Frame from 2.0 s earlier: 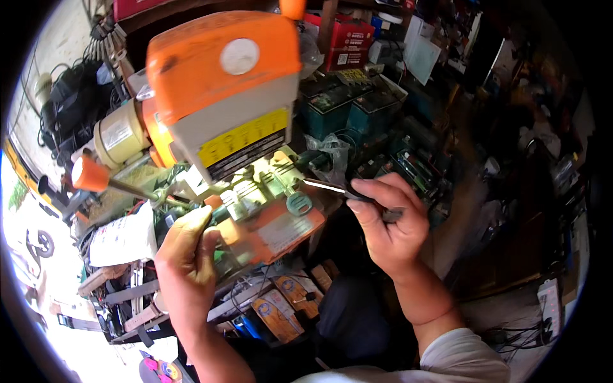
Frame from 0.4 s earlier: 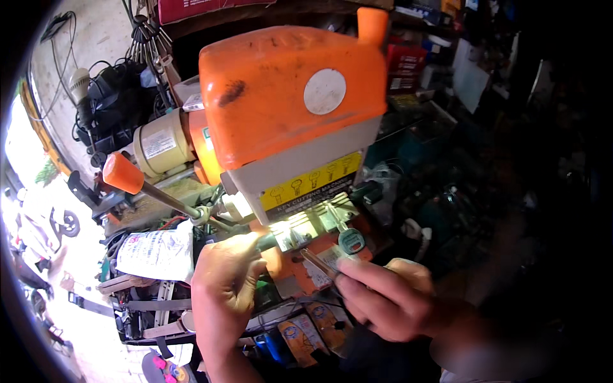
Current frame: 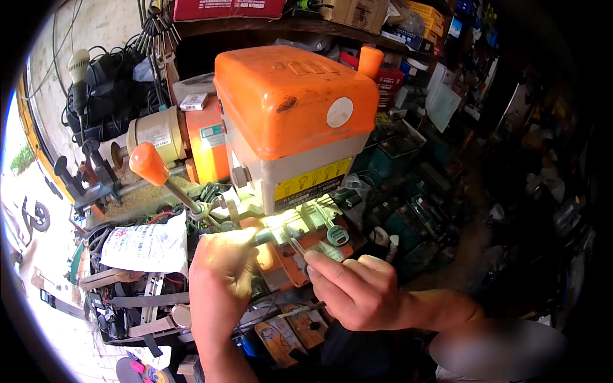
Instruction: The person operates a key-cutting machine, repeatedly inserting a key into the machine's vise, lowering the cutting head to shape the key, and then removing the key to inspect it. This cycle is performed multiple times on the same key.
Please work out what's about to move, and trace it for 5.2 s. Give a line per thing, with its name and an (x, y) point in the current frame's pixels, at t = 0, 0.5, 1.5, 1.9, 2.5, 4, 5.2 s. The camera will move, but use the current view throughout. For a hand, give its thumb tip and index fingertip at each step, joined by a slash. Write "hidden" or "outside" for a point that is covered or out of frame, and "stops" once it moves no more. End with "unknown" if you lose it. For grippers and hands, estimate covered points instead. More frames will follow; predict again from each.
black-headed key: (303, 255) (299, 248) (296, 256) (300, 252) (300, 254) (294, 234) (294, 234)
thin dark metal file: hidden hidden (302, 271) (324, 262) (323, 260) (367, 66) (398, 77)
long steel lever with orange knob: (148, 164) (148, 164) (148, 164) (148, 164) (148, 164) (148, 164) (152, 130)
short lever with orange knob: (371, 60) (371, 60) (371, 60) (371, 60) (371, 60) (363, 58) (385, 73)
orange sliding vise carriage: (308, 247) (308, 247) (308, 247) (308, 247) (308, 247) (308, 247) (299, 235)
left hand: (249, 257)/(247, 233) (257, 251)/(251, 233) (246, 233)/(244, 231) (255, 246)/(250, 239) (252, 258)/(247, 231) (184, 136)/(205, 126) (222, 96)/(212, 65)
right hand: (321, 280)/(319, 268) (318, 269)/(315, 263) (315, 264)/(308, 252) (316, 283)/(294, 226) (316, 279)/(291, 230) (339, 93)/(338, 54) (353, 102)/(353, 83)

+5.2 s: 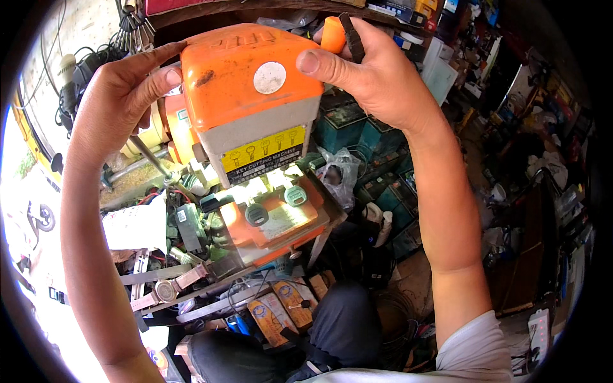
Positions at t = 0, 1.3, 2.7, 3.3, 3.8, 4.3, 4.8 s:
thin dark metal file: (351, 38) (355, 38) (357, 38) (363, 41) (372, 48) stops
long steel lever with orange knob: (123, 120) (122, 120) (126, 113) (123, 113) (123, 112) stops
short lever with orange knob: (333, 34) (332, 32) (334, 33) (342, 41) (352, 48) stops
left hand: (179, 80)/(177, 52) (183, 77)/(179, 50) (185, 79)/(176, 53) (181, 78)/(175, 52) (181, 78)/(174, 52) (180, 73)/(172, 58) (177, 57)/(169, 51)
right hand: (295, 68)/(309, 51) (298, 67)/(317, 57) (299, 67)/(320, 58) (299, 71)/(327, 59) (300, 69)/(327, 64) stops

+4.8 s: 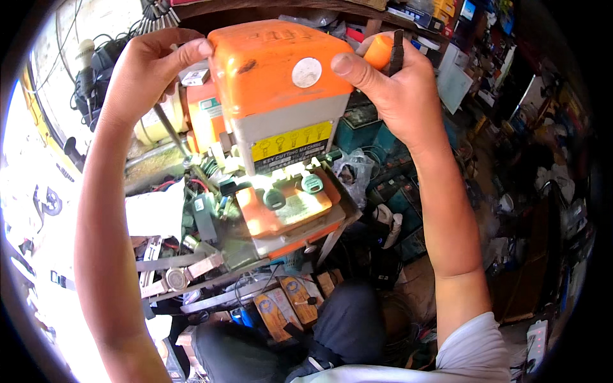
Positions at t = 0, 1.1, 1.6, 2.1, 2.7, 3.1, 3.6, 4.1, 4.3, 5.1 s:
black-headed key: (273, 195) (273, 195) (282, 222) (279, 223) (273, 221) (267, 215) (265, 214) (264, 212) (270, 207) (212, 210)
long steel lever with orange knob: (150, 92) (180, 123) stops
short lever with orange knob: (379, 52) (352, 27) stops
dark vise clamp handle: (230, 188) (230, 188) (255, 204) (256, 204) (252, 204) (255, 204) (253, 205) (251, 205) (254, 204) hidden
orange sliding vise carriage: (289, 197) (301, 213) stops
left hand: (208, 47)/(197, 41) (129, 172)/(150, 173) (244, 209)/(246, 196) (245, 210)/(246, 196) (244, 212)/(246, 197) (246, 214)/(247, 197) (246, 213)/(246, 195) (245, 215)/(247, 198) (245, 214)/(246, 196) (215, 213)/(222, 216)
right hand: (332, 66)/(357, 65) (315, 210)/(311, 197) (314, 216)/(314, 209) (312, 218)/(318, 214) (309, 227)/(312, 222) (300, 205)/(307, 204) (297, 220)/(307, 219) (295, 206)/(306, 206) (293, 200)/(300, 193) (252, 211)/(240, 200)

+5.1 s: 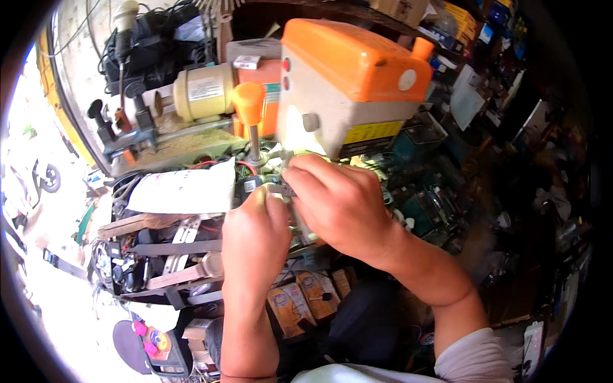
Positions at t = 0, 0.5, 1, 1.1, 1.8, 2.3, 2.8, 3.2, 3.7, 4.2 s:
black-headed key: (282, 191) (297, 198) (359, 263) (366, 268) (322, 295) (345, 283) (397, 250) (348, 208) stops
thin dark metal file: hidden hidden hidden hidden hidden (323, 275) hidden hidden hidden (361, 225)
left hand: (270, 196)/(272, 201) (266, 210)/(265, 176) (272, 210)/(270, 195) (265, 204)/(261, 200) (254, 186)/(244, 177) (306, 304)/(302, 302) (344, 304)/(343, 297) (305, 196)/(299, 184) (304, 187)/(298, 191) (300, 186)/(299, 191)
right hand: (312, 196)/(304, 184) (318, 198)/(302, 175) (342, 267)/(342, 245) (346, 271)/(348, 252) (329, 300)/(323, 290) (332, 290)/(330, 279) (393, 261)/(396, 247) (361, 229)/(355, 214) (362, 222)/(357, 213) (358, 219)/(345, 193)

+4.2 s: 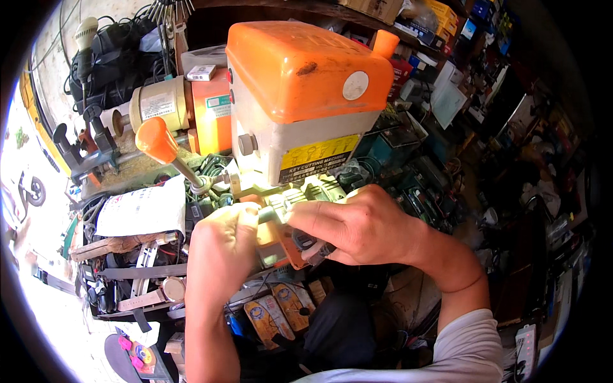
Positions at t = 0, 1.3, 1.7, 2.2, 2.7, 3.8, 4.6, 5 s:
black-headed key: (299, 233) (293, 212) stops
thin dark metal file: (318, 251) (388, 60) (400, 58) (413, 63) (420, 68) stops
long steel lever with orange knob: (156, 141) (156, 141) (154, 117) (154, 95) (159, 93) stops
short lever with orange knob: (385, 44) (378, 42) (379, 44) (386, 45) (399, 56) (405, 61) stops
dark vise clamp handle: (262, 214) (247, 200) stops
black power adapter: (217, 226) (217, 226) (217, 226) (217, 226) (217, 226) (217, 226) (178, 237) (176, 243)
left hand: (251, 209)/(254, 212) (227, 88)/(240, 86) (252, 71)/(231, 30) (250, 58)/(241, 25) (252, 60)/(243, 35) (168, 117)/(158, 113) (160, 270)/(200, 225) (165, 268)/(185, 234)
right hand: (316, 243)/(298, 217) (348, 93)/(366, 31) (361, 91)/(362, 33) (374, 85)/(369, 41) (370, 84)/(381, 52) (378, 78)/(395, 56) (375, 73)/(390, 52) (380, 79)/(391, 53)

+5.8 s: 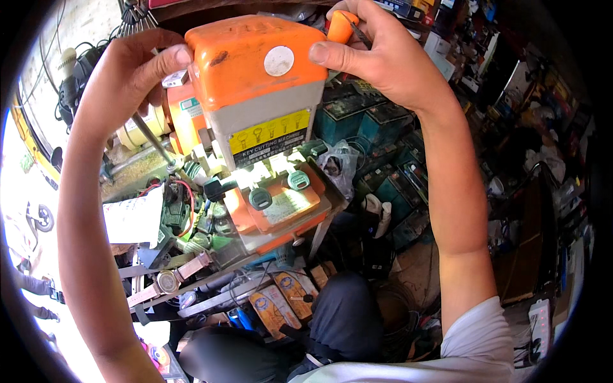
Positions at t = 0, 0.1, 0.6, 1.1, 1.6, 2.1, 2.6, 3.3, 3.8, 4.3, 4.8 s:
thin dark metal file: (362, 35) (362, 34) (364, 33) (357, 34) (362, 35) (360, 35) (359, 36) (368, 41) (372, 39) (372, 43) (388, 47)
long steel lever with orange knob: (126, 103) (126, 103) (127, 102) (127, 99) (127, 99) (127, 97) (128, 95) (128, 95) (127, 91) (129, 94) (133, 131)
short lever with orange knob: (342, 26) (343, 25) (344, 27) (331, 20) (343, 28) (342, 28) (333, 21) (353, 36) (356, 35) (355, 38) (329, 17)
orange sliding vise carriage: (275, 195) (275, 194) (274, 195) (274, 192) (274, 193) (274, 192) (273, 189) (271, 189) (271, 188) (267, 192) (283, 208)
left hand: (193, 51)/(182, 48) (194, 53)/(184, 47) (197, 56)/(187, 36) (192, 61)/(183, 36) (196, 60)/(185, 39) (193, 54)/(182, 41) (196, 57)/(183, 39) (190, 59)/(181, 38) (187, 51)/(179, 40) (187, 41)/(176, 40) (116, 32)/(169, 46)
right hand: (308, 49)/(330, 30) (306, 46)/(331, 28) (310, 49)/(333, 28) (307, 42)/(313, 15) (311, 50)/(331, 29) (309, 49)/(329, 30) (309, 45)/(316, 16) (310, 51)/(342, 38) (314, 45)/(345, 36) (313, 57)/(341, 36) (336, 52)/(352, 30)

